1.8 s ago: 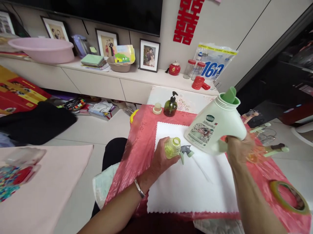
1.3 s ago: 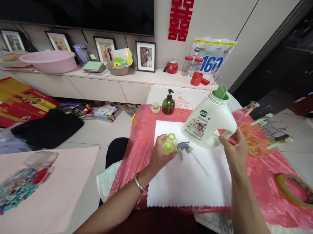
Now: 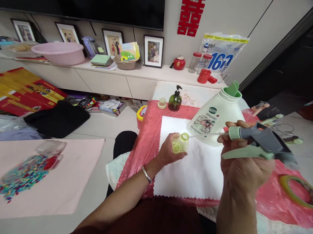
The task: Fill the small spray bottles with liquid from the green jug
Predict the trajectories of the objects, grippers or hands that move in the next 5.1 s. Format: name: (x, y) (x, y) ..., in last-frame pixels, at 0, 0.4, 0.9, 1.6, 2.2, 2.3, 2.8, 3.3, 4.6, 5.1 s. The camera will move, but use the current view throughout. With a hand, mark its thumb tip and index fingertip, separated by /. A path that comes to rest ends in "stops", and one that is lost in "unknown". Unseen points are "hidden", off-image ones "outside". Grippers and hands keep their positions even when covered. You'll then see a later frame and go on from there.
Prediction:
grey and green trigger spray head: (262, 143) (201, 129) (187, 134) (186, 134) (185, 133) (184, 133) (186, 130) stops
left hand: (187, 154)/(179, 134) (187, 155)/(179, 134) (187, 155)/(180, 135) (187, 153)/(181, 135) (186, 153)/(182, 135) (186, 152)/(184, 138) (188, 153)/(182, 137) (188, 154)/(182, 136) (188, 152)/(180, 138) (188, 152)/(178, 136)
right hand: (232, 134)/(238, 124) (194, 133)/(195, 124) (185, 137)/(183, 130) (183, 138)/(184, 133) (186, 138)/(181, 133) (185, 138)/(182, 134) (180, 139)/(181, 130) (180, 140)/(182, 131) stops

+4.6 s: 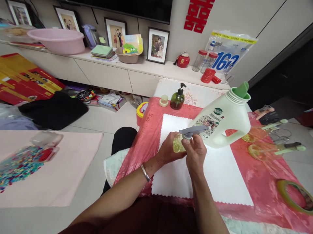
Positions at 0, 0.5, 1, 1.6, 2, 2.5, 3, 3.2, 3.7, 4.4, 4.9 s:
left hand: (189, 153)/(181, 137) (189, 153)/(180, 135) (190, 153)/(183, 138) (190, 154)/(183, 136) (189, 154)/(182, 136) (189, 153)/(180, 134) (187, 153)/(180, 134) (187, 153)/(179, 134) (186, 155)/(180, 135) (187, 154)/(180, 134) (187, 156)/(177, 129)
right hand: (184, 139)/(186, 133) (185, 139)/(186, 132) (182, 139)/(184, 133) (186, 137)/(183, 136) (185, 137)/(183, 136) (184, 139)/(182, 137) (192, 135)/(187, 129) (189, 137)/(186, 127) (192, 137)/(188, 131) (186, 139)/(184, 124) (192, 140)/(188, 129)

